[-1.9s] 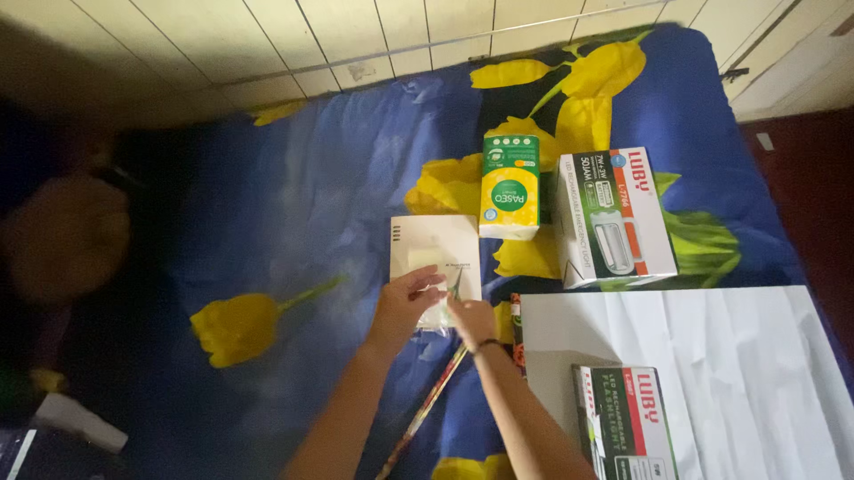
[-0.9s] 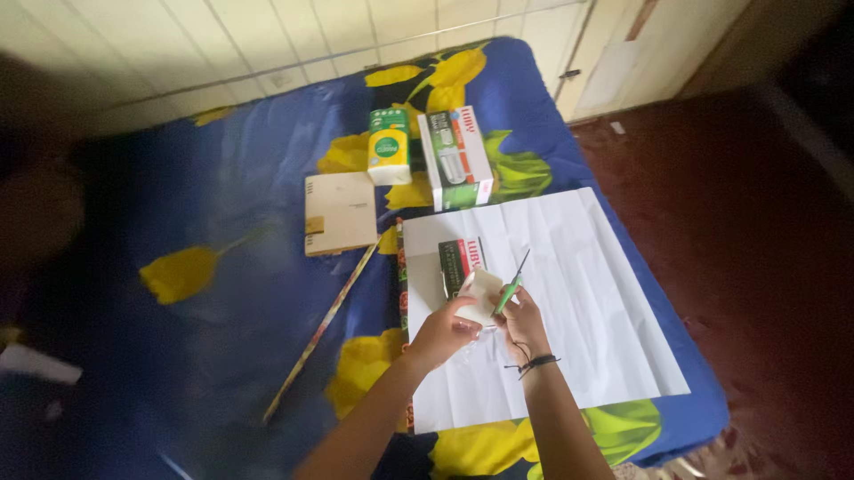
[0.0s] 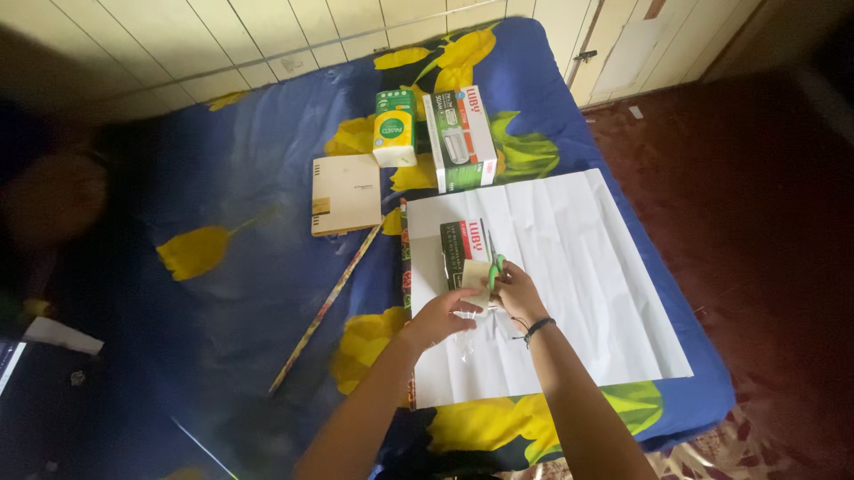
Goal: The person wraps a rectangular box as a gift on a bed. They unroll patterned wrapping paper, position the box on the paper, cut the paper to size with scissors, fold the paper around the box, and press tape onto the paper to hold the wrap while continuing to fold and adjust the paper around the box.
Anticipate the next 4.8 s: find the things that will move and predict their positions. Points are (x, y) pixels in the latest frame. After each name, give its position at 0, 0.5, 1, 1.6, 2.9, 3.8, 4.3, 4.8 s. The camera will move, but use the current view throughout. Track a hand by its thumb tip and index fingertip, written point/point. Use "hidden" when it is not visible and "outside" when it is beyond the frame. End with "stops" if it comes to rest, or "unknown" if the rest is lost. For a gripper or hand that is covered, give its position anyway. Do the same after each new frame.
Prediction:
roll of clear tape: (476, 281) (481, 281) (481, 280) (482, 282) (483, 283) (479, 281) (494, 267) (470, 271)
green-handled scissors: (495, 265) (518, 271) (526, 330) (519, 324) (506, 322) (522, 266) (530, 233) (490, 265)
piece of clear tape: hidden hidden hidden hidden hidden (455, 346) (431, 322) (393, 304)
left hand: (474, 325)/(481, 292) (479, 328)/(485, 292) (476, 323)/(488, 288) (475, 323)/(486, 287) (474, 327)/(488, 290) (472, 342)/(489, 285) (431, 298)/(435, 285) (394, 284)/(400, 283)
right hand: (490, 280)/(487, 269) (503, 291)/(511, 287) (525, 343)/(534, 351) (518, 336)/(524, 340) (508, 329)/(525, 343) (509, 286)/(511, 268) (518, 239)/(513, 239) (491, 281)/(505, 251)

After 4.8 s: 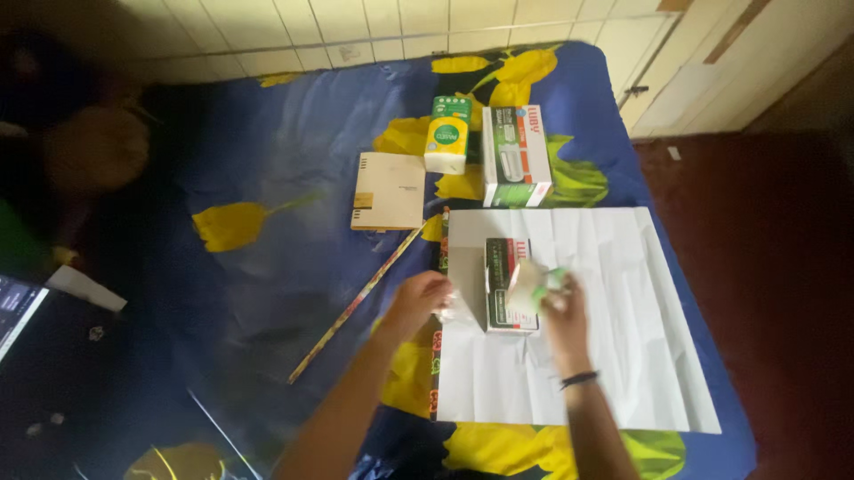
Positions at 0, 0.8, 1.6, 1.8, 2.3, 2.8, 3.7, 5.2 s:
roll of clear tape: (526, 287) (539, 276) (539, 276) (539, 276) (539, 276) (539, 276) (539, 276) (393, 240)
green-handled scissors: (550, 284) hidden (436, 306) stops
piece of clear tape: (448, 307) (377, 272) (442, 203) (416, 197) stops
left hand: (449, 286)/(453, 286) (384, 256)/(380, 265) (394, 230)/(399, 233) (394, 216)/(397, 211) (403, 215)/(413, 197) (398, 204)/(404, 198) (516, 288)/(516, 272) (387, 227)/(388, 228)
right hand: (545, 300)/(564, 272) (378, 276)/(381, 266) (452, 207)/(455, 206) (435, 197)/(440, 193) (420, 198)/(432, 195) (437, 243)/(432, 251) (547, 302)/(571, 293) (429, 319)/(434, 319)

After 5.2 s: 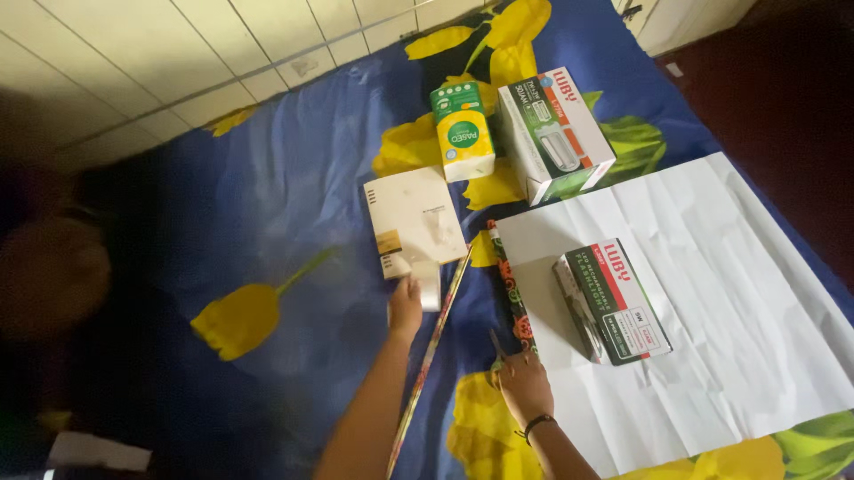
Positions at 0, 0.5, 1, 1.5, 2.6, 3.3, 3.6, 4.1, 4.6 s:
small Luby flashlight box: (614, 301) (614, 301) (614, 301) (611, 289) (611, 288) (600, 300) (597, 297) (601, 298) (603, 284)
patterned wrapping paper sheet with white back: (674, 317) (680, 303) (672, 308) (697, 302) (702, 314) (672, 324) (673, 321) stops
left hand: (419, 278)/(417, 276) (423, 276)/(412, 267) (548, 321)/(561, 306) (562, 268)/(562, 269) (588, 307)/(565, 281) (575, 335)/(574, 302) (576, 335)/(573, 306) (581, 337)/(580, 305) (563, 318)/(562, 309)
right hand: (504, 367)/(509, 364) (534, 351)/(552, 336) (547, 350)/(546, 334) (594, 345)/(602, 339) (607, 333)/(643, 297) (594, 340)/(611, 313) (593, 338)/(612, 313) (597, 334)/(613, 310) (585, 314)/(574, 301)

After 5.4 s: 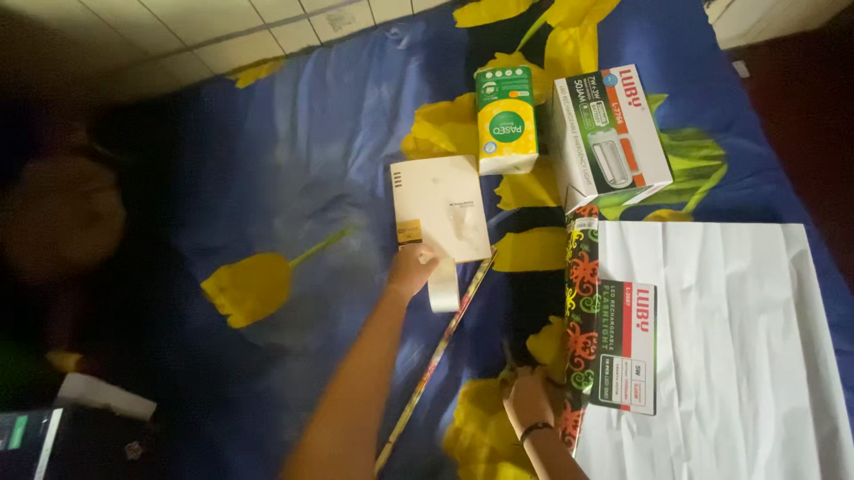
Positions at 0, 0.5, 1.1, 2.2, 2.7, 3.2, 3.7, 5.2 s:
roll of clear tape: (442, 285) (441, 285) (442, 298) (475, 350) (475, 365) (472, 376) (481, 373) (484, 371)
green-handled scissors: (510, 369) (491, 276) (471, 265) (486, 334) (499, 363) (493, 367) (499, 357) (504, 336)
left hand: (436, 257)/(428, 248) (437, 260)/(434, 256) (431, 266)/(432, 262) (468, 305)/(470, 303) (472, 341)/(466, 330) (470, 339)/(466, 337) (475, 338)/(474, 338) (470, 360)/(479, 336)
right hand: (509, 383)/(519, 380) (486, 297)/(491, 287) (486, 297)/(490, 266) (470, 345)/(489, 331) (484, 378)/(502, 361) (478, 382)/(497, 366) (488, 373)/(508, 354) (520, 347)/(515, 325)

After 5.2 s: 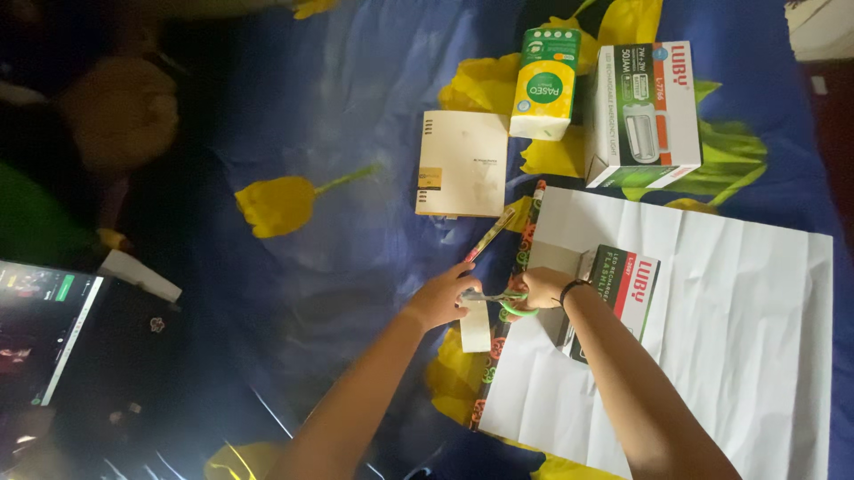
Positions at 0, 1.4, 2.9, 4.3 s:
green-handled scissors: (502, 299) (496, 303) (477, 234) (435, 248)
patterned wrapping paper sheet with white back: (664, 340) (664, 340) (664, 340) (742, 385)
piece of clear tape: hidden hidden (444, 236) (601, 291)
left hand: (464, 312)/(476, 291) (465, 316)/(480, 292) (457, 260)/(444, 229) (602, 330)/(600, 279)
right hand: (516, 312)/(517, 293) (504, 315)/(512, 301) (492, 259)/(482, 238) (606, 333)/(627, 321)

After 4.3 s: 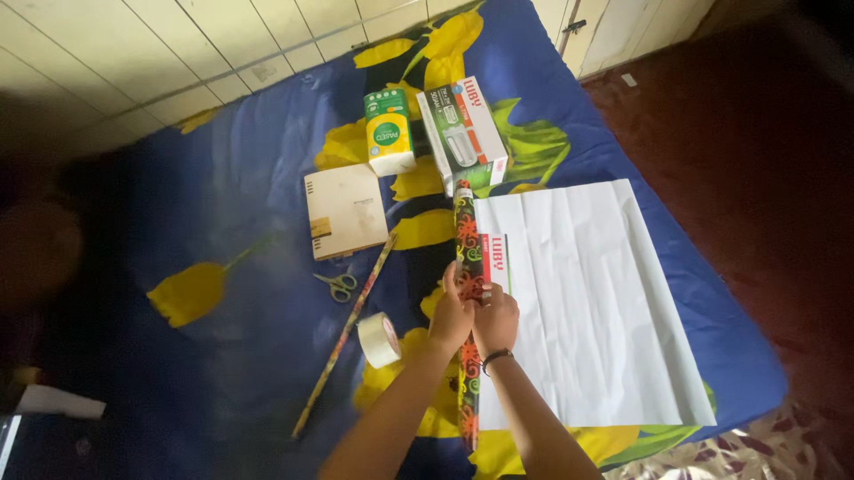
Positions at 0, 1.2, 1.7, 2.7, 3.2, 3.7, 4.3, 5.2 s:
small Luby flashlight box: (495, 273) (495, 273) (495, 273) (462, 294) (448, 301) (462, 294) stops
patterned wrapping paper sheet with white back: (580, 307) (572, 309) (571, 305) (549, 306) (534, 307) (546, 302) (556, 297) (547, 296)
piece of clear tape: (458, 271) (474, 274) (485, 267) hidden hidden hidden hidden hidden
left hand: (470, 302)/(453, 261) (483, 303)/(466, 274) (486, 307)/(473, 268) (437, 290)/(424, 279) (450, 317)/(425, 297) (425, 318)/(413, 302) (430, 299)/(432, 292) (429, 283)/(431, 278)
right hand: (473, 303)/(484, 287) (487, 254)/(476, 236) (489, 265)/(485, 258) (473, 307)/(475, 300) (467, 310)/(469, 307) (483, 305)/(484, 313) (458, 299)/(482, 285) (464, 298)/(486, 288)

